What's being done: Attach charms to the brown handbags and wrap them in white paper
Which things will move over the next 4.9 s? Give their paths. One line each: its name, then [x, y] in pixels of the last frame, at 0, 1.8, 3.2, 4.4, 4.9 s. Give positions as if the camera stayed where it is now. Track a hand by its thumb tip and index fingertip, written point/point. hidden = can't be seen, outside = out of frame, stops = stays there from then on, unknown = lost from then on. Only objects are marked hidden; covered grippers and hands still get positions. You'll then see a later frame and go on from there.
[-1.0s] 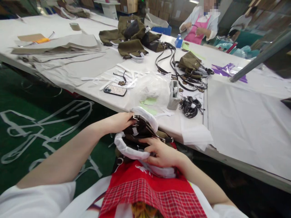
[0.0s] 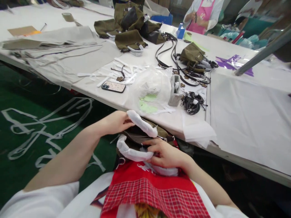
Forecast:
brown handbag with white-wrapped handles: [142, 137] [134, 130] [134, 130] [140, 132] [141, 124]
small white paper sheets: [198, 130] [193, 119] [190, 119] [185, 116] [185, 116]
right hand: [149, 162]/[149, 163] [201, 119]/[197, 113] [175, 116]/[174, 110] [170, 132]/[168, 133] [181, 139]/[178, 139]

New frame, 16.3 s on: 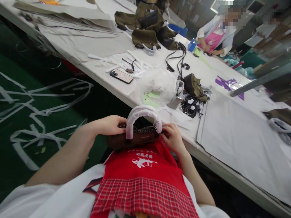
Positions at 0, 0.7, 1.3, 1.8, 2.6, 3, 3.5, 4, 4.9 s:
brown handbag with white-wrapped handles: [133, 137] [136, 139] [146, 129] [145, 125] [140, 123] [139, 125] [139, 125] [139, 124] [140, 122]
bear charm with braided cord: [146, 130] [144, 142] [163, 152] [166, 128] [160, 134] [157, 135] [151, 135] [154, 134] [154, 134]
left hand: [129, 131]/[131, 129] [136, 136]/[138, 136] [145, 105]/[142, 106] [163, 132]/[159, 134] [160, 129]/[158, 131] [160, 131]/[159, 131] [155, 129]/[155, 129] [150, 124]/[150, 125] [152, 127]/[150, 127]
right hand: [161, 134]/[159, 130] [155, 140]/[149, 131] [165, 145]/[157, 141] [164, 146]/[156, 140] [158, 135]/[160, 129] [153, 139]/[159, 127] [173, 127]/[170, 127] [169, 123]/[167, 124] [179, 123]/[179, 119]

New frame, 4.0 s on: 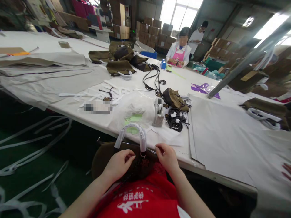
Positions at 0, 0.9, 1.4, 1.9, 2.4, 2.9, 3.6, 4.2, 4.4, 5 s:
bear charm with braided cord: [144, 166] [144, 166] [144, 166] [144, 166] [144, 166] [146, 165] [144, 173] [144, 164] [145, 164] [142, 167]
left hand: [135, 156]/[136, 156] [139, 159]/[138, 158] [140, 159]/[139, 158] [139, 161]/[137, 159] [142, 162]/[141, 160] [153, 170]/[154, 169] [147, 172]/[149, 177] [146, 161]/[144, 162] [147, 162]/[146, 161] [147, 157]/[144, 157]
right hand: [157, 148]/[155, 149] [169, 142]/[168, 137] [179, 137]/[175, 134] [182, 136]/[180, 136] [194, 130]/[196, 132] [154, 159]/[156, 162] [146, 180]/[142, 170] [150, 162]/[148, 165] [150, 162]/[148, 163] [147, 163]/[145, 166]

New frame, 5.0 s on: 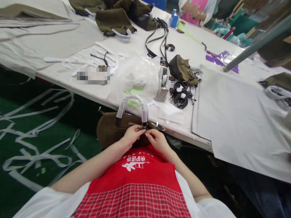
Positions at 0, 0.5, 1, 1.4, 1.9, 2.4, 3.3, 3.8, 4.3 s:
left hand: [147, 129]/[144, 129] [142, 134]/[142, 131] [142, 135]/[143, 132] [143, 135]/[144, 133] [142, 133]/[145, 134] [141, 127]/[143, 128] stops
right hand: [147, 134]/[145, 137] [151, 135]/[147, 136] [150, 136]/[146, 137] [148, 134]/[145, 136] [145, 133]/[142, 136] [144, 130]/[142, 133] [148, 132]/[144, 131] [146, 129]/[144, 130] [148, 126]/[147, 128]

